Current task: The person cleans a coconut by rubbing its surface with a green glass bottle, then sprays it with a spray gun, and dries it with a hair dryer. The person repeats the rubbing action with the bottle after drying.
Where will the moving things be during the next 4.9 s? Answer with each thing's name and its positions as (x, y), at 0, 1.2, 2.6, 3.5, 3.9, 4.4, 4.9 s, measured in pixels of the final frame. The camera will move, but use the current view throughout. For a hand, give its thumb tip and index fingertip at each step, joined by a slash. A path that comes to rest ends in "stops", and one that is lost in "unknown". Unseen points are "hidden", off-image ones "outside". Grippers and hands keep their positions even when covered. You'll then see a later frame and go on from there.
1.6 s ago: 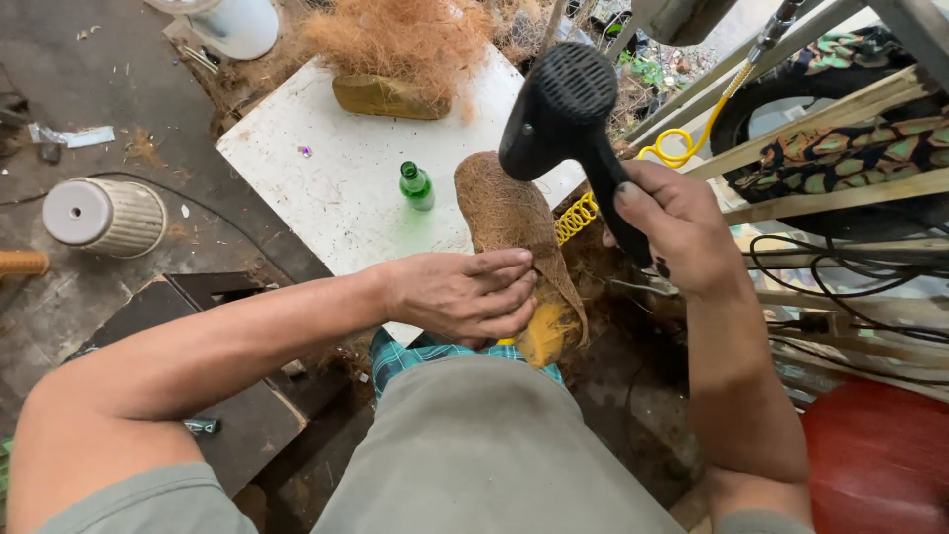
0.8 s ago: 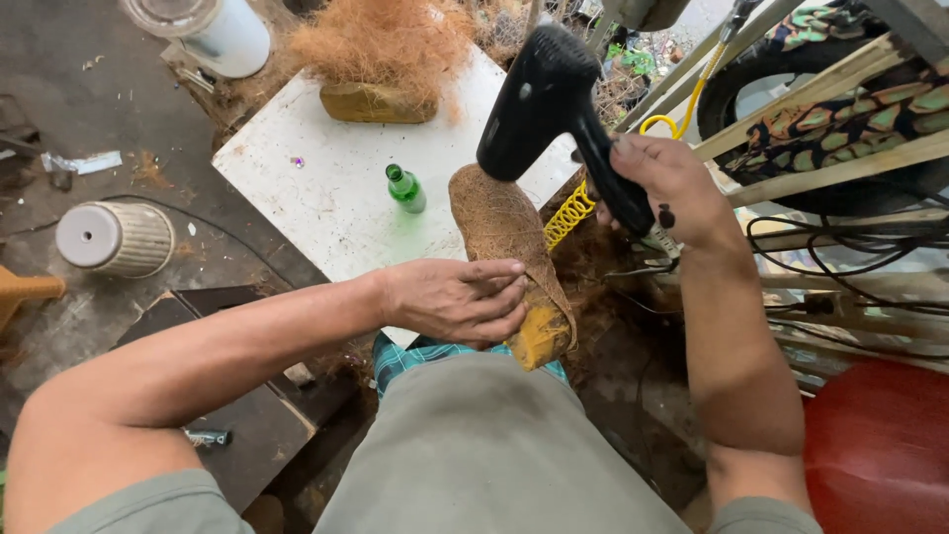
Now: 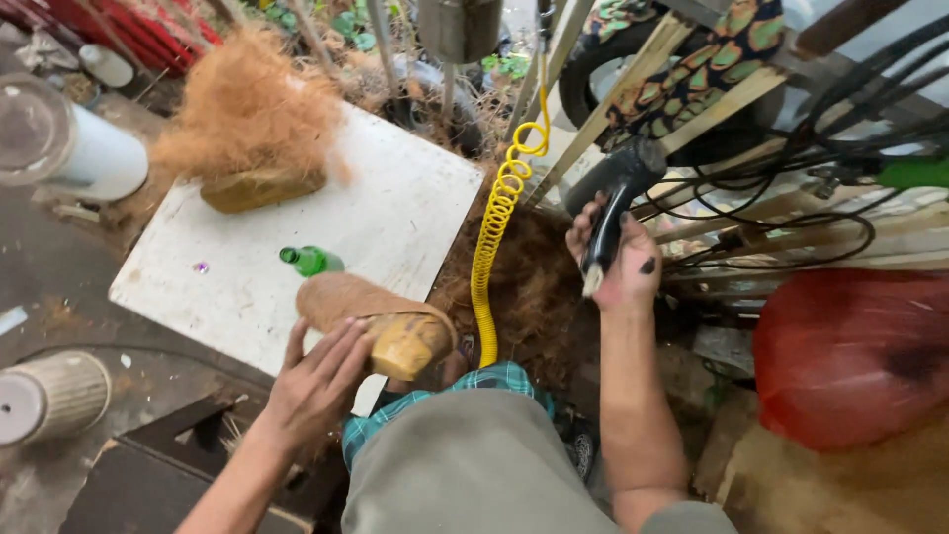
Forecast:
black hair dryer: (614, 193) (666, 103) hidden hidden hidden hidden hidden
shoe last wrapped in coconut fiber: (374, 322) (368, 337) (176, 297) (123, 296) (169, 272) (47, 232) (127, 221)
green glass bottle: (311, 261) (311, 261) hidden (316, 284) (267, 241) (211, 249) (124, 251)
left hand: (360, 355)/(371, 339) (361, 373)/(363, 355) (146, 404)/(140, 323) (141, 382)/(106, 331) (156, 353)/(158, 299) outside/(58, 268) (83, 298)/(127, 263)
right hand: (624, 218)/(599, 197) (689, 117)/(686, 112) (207, 356)/(220, 304) (322, 314)/(340, 275) (265, 280)/(287, 245) (221, 287)/(184, 290) (65, 312)/(149, 274)

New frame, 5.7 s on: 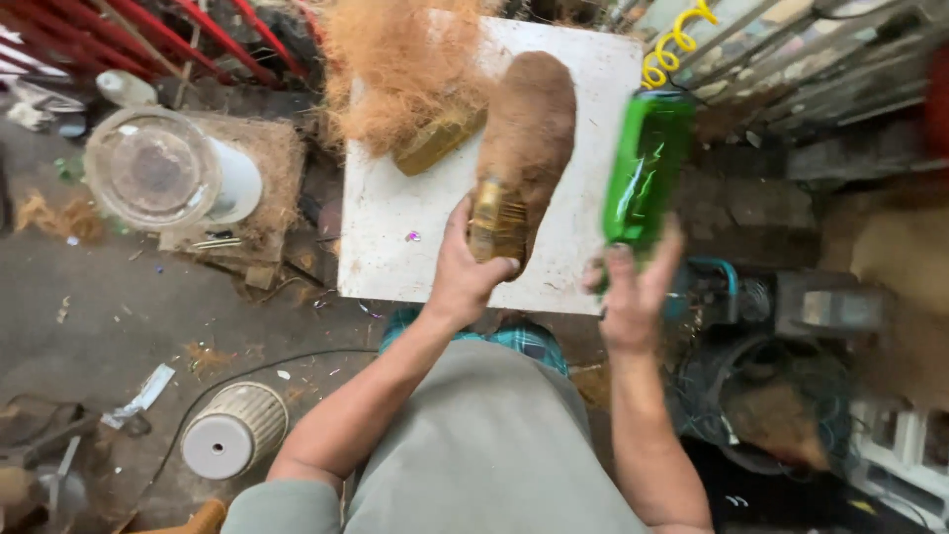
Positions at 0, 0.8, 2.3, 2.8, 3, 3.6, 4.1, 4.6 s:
shoe last wrapped in coconut fiber: (520, 160) (495, 182) (477, 227) (514, 223) (509, 254) (524, 257) (519, 248) (515, 205)
green glass bottle: (642, 178) (518, 198) (577, 187) (614, 94) (591, 141) (562, 184) (569, 194) (507, 201)
left hand: (516, 263)/(478, 192) (439, 247)/(429, 156) (417, 249)/(429, 224) (497, 327)/(470, 244) (505, 330)/(465, 249) (495, 334)/(475, 240) (498, 314)/(474, 221) (499, 278)/(475, 201)
right hand: (618, 240)/(658, 206) (568, 273)/(549, 230) (626, 191)/(635, 222) (575, 193)/(582, 145) (559, 232)/(560, 189) (598, 246)/(595, 226) (629, 216)/(606, 255) (536, 258)/(559, 245)

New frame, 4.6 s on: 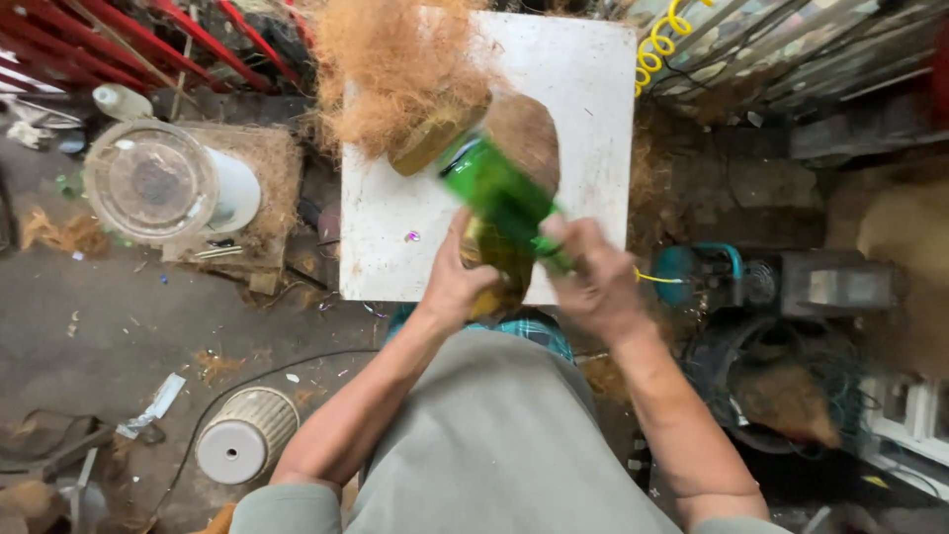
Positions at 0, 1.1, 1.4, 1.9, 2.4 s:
shoe last wrapped in coconut fiber: (513, 200) (465, 176) (470, 175) (449, 156) (469, 176)
green glass bottle: (504, 197) (577, 187) (551, 171) (525, 189) (512, 183)
left hand: (500, 274)/(472, 198) (446, 248)/(474, 201) (443, 246)/(480, 190) (427, 234)/(469, 175) (424, 207)/(464, 186)
right hand: (536, 253)/(559, 239) (603, 244)/(578, 222) (579, 255)/(583, 208) (571, 262)/(540, 235) (541, 268)/(593, 190)

